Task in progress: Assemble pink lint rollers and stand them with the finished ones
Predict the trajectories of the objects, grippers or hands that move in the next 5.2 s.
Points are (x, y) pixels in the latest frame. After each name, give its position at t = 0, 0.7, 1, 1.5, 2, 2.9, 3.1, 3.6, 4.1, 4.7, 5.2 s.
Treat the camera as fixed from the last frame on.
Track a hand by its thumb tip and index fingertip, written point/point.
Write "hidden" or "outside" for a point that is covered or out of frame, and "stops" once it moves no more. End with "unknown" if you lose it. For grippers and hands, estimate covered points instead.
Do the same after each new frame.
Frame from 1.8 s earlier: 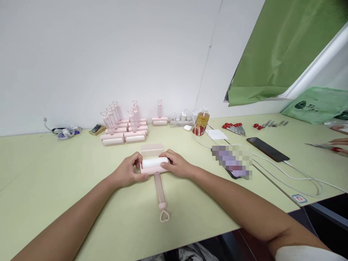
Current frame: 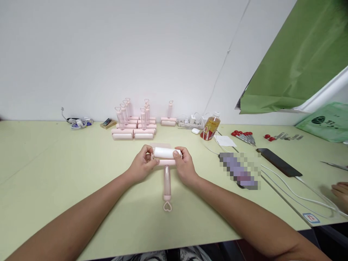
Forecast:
white adhesive paper roll: (166, 153) (165, 154) (157, 155) (154, 153) (157, 159) (157, 156) (157, 154) (154, 153) (158, 159) (161, 156) (191, 146)
pink roller bracket: (166, 162) (165, 166) (164, 170) (168, 169) stops
translucent pink handle tube: (167, 181) (173, 183) (176, 183) (184, 179) stops
pink heart-shaped handle cap: (167, 204) (180, 205) (187, 204) (199, 194) stops
pink round end cap: hidden hidden hidden hidden hidden (171, 156) (173, 154) (180, 152) hidden hidden (177, 152)
pink round end cap: hidden hidden hidden hidden hidden hidden hidden hidden hidden (148, 157) (154, 159)
left hand: (160, 160)/(153, 155) (159, 161)/(154, 150) (156, 155)/(153, 154) (154, 154)/(144, 152) (154, 156)/(149, 157) (154, 155)/(146, 152) (153, 153)/(145, 152) (152, 152)/(145, 152) (155, 157)/(147, 154) (153, 153)/(147, 155) (157, 158)/(154, 158)
right hand: (175, 151)/(175, 150) (173, 151)/(172, 150) (169, 156)/(170, 149) (174, 159)/(171, 152) (171, 161)/(166, 154) (172, 161)/(169, 153) (174, 159)/(172, 151) (182, 154)/(180, 151) (169, 168)/(167, 155) (172, 162)/(172, 150) (191, 142)/(197, 135)

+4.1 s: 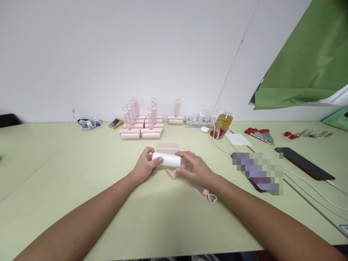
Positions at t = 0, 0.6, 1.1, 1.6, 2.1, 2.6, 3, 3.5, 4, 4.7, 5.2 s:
white adhesive paper roll: (167, 159) (170, 157) (201, 146) (196, 144) stops
pink roller bracket: (176, 173) (176, 173) (176, 173) (176, 173) (177, 171) (173, 168) (170, 177) (175, 187) (172, 173) (170, 176) (155, 165)
translucent pink handle tube: (198, 188) (198, 188) (198, 188) (198, 188) (193, 181) (187, 174) (187, 195) (189, 216) (184, 173) (183, 174) (182, 172)
pink heart-shaped handle cap: (211, 197) (211, 197) (211, 197) (211, 197) (211, 197) (203, 183) (203, 214) (204, 246) hidden hidden hidden
pink round end cap: hidden hidden (187, 153) (187, 153) (187, 153) (187, 153) (182, 153) (180, 157) (178, 159) stops
pink round end cap: hidden (156, 157) (163, 160) (165, 161) hidden hidden hidden (164, 161) (162, 160) stops
left hand: (163, 158)/(154, 154) (161, 153)/(155, 155) (166, 158)/(162, 158) (167, 163)/(169, 161) (172, 172)/(175, 161) (171, 180)/(166, 178) (168, 183)/(158, 184) (170, 199)/(160, 198) (166, 167)/(164, 168) (171, 174)/(170, 175) (160, 162)/(160, 163)
right hand: (177, 169)/(175, 156) (180, 162)/(181, 150) (200, 141)/(207, 134) (189, 156)/(187, 150) (183, 164)/(183, 167) (192, 161)/(190, 164) (186, 157)/(180, 157) (178, 167)/(169, 167) (180, 182)/(179, 178) (177, 181)/(181, 179) (179, 179)/(183, 176)

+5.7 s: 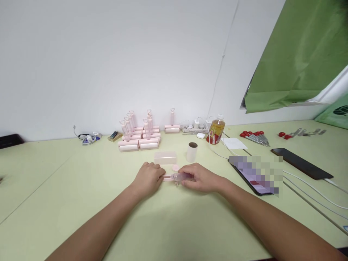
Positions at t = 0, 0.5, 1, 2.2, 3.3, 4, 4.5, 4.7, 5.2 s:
translucent pink handle tube: (181, 177) (178, 175) (172, 177) (143, 158) (146, 150) (149, 154) stops
pink heart-shaped handle cap: hidden hidden (183, 175) (187, 165) (183, 164) stops
left hand: (161, 175)/(162, 180) (166, 176)/(169, 170) (173, 183)/(173, 181) (142, 162)/(142, 156) (148, 152)/(147, 151) (143, 155)/(144, 154) (159, 112)/(162, 108) (174, 115)/(178, 109) (172, 109)/(173, 108)
right hand: (184, 182)/(185, 184) (179, 180)/(175, 174) (171, 176)/(178, 182) (186, 165)/(193, 172) (186, 167)/(192, 171) (190, 175)/(198, 176) stops

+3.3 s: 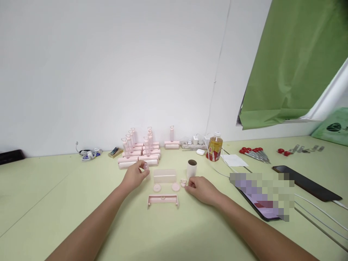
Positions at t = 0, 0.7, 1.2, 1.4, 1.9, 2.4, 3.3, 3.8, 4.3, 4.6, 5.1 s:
white adhesive paper roll: hidden hidden hidden hidden hidden (192, 175) (88, 146) (136, 155) (174, 189) (176, 190) (169, 210)
pink roller bracket: (172, 143) (172, 143) (172, 143) (172, 143) (173, 142) (187, 168) (91, 157) (131, 167) (167, 197) (168, 198) (163, 228)
translucent pink handle with heart cap: (172, 134) (172, 134) (172, 134) (172, 134) (172, 134) (168, 160) (91, 169) (126, 186) (155, 200) (153, 218) outside
clear plastic roller cover: (172, 146) (172, 146) (172, 146) (172, 146) (174, 146) (196, 178) (123, 188) (125, 193) stops
left hand: (148, 170)/(147, 169) (143, 173)/(144, 172) (159, 130)/(161, 127) (173, 132)/(177, 126) (171, 126)/(173, 125) (148, 142)/(148, 144) (106, 163)/(105, 164) (129, 175)/(130, 173) (161, 202)/(164, 200) (162, 198)/(161, 188) (158, 208)/(150, 198)
right hand: (187, 187)/(193, 191) (191, 195)/(200, 197) (189, 194)/(197, 196) (189, 194)/(196, 197) (191, 194)/(197, 196) (189, 179)/(185, 166) (135, 193)/(129, 174) (145, 176)/(143, 179) (169, 203)/(167, 189) (174, 204)/(170, 189) (169, 223)/(158, 206)

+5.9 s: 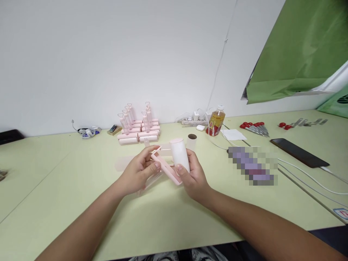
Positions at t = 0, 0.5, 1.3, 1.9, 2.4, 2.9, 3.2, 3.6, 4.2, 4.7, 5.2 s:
white adhesive paper roll: (180, 156) (189, 152) (185, 156) (183, 156) (178, 169) (170, 163) (169, 167) (168, 164) (173, 163) (175, 162) (176, 161)
pink roller bracket: (166, 168) (125, 140) (128, 157) stops
translucent pink handle with heart cap: (150, 181) hidden hidden hidden (109, 162) stops
pink round end cap: hidden hidden hidden hidden hidden (187, 162) (187, 166) (186, 162) (183, 167) (181, 171) (171, 180)
pink round end cap: (177, 141) (187, 135) (180, 140) (176, 142) (162, 167) (153, 165) (152, 167) (152, 165) (156, 166) (160, 181) (162, 182)
left hand: (162, 164)/(161, 149) (129, 138)/(123, 131) (127, 164)/(131, 157) (127, 169)/(131, 149) (167, 174)/(164, 163) (158, 170)/(152, 161) (158, 171)/(153, 163) (159, 170)/(152, 163) (161, 165)/(155, 163) (161, 184)/(161, 182) (163, 184)/(163, 183)
right hand: (177, 164)/(177, 152) (187, 157)/(187, 149) (183, 162)/(182, 152) (181, 164)/(180, 152) (179, 181)/(171, 163) (184, 166)/(179, 156) (185, 169)/(179, 161) (184, 164)/(178, 157) (176, 171)/(176, 157) (183, 153)/(178, 157) (186, 155)/(177, 155)

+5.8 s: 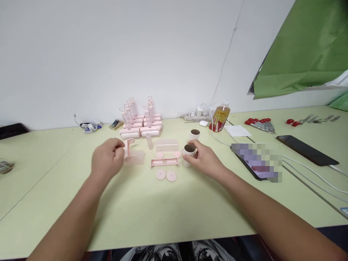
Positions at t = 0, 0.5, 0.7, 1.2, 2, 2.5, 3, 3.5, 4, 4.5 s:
pink roller bracket: (128, 149) (128, 151) (131, 142) (174, 183) (170, 168) (164, 167) (166, 167) (167, 169) stops
translucent pink handle with heart cap: (116, 155) (120, 154) (120, 148) (158, 185) (140, 159) (150, 167) (151, 168) (148, 165) (150, 160) (151, 167)
left hand: (120, 149)/(124, 148) (122, 154)/(124, 152) (126, 147)/(126, 142) (165, 187)/(170, 179) (150, 166)/(152, 152) (150, 173)/(153, 170) (150, 173)/(151, 171) (154, 168)/(150, 170) (158, 161)/(156, 156) (145, 155)/(149, 152)
right hand: (185, 155)/(186, 147) (192, 152)/(192, 142) (190, 159)/(187, 152) (172, 177)/(162, 172) (179, 168)/(176, 168) (176, 172)/(168, 169) (180, 175)/(176, 171) (178, 176)/(175, 167) (177, 177)/(175, 172) (169, 183)/(166, 169)

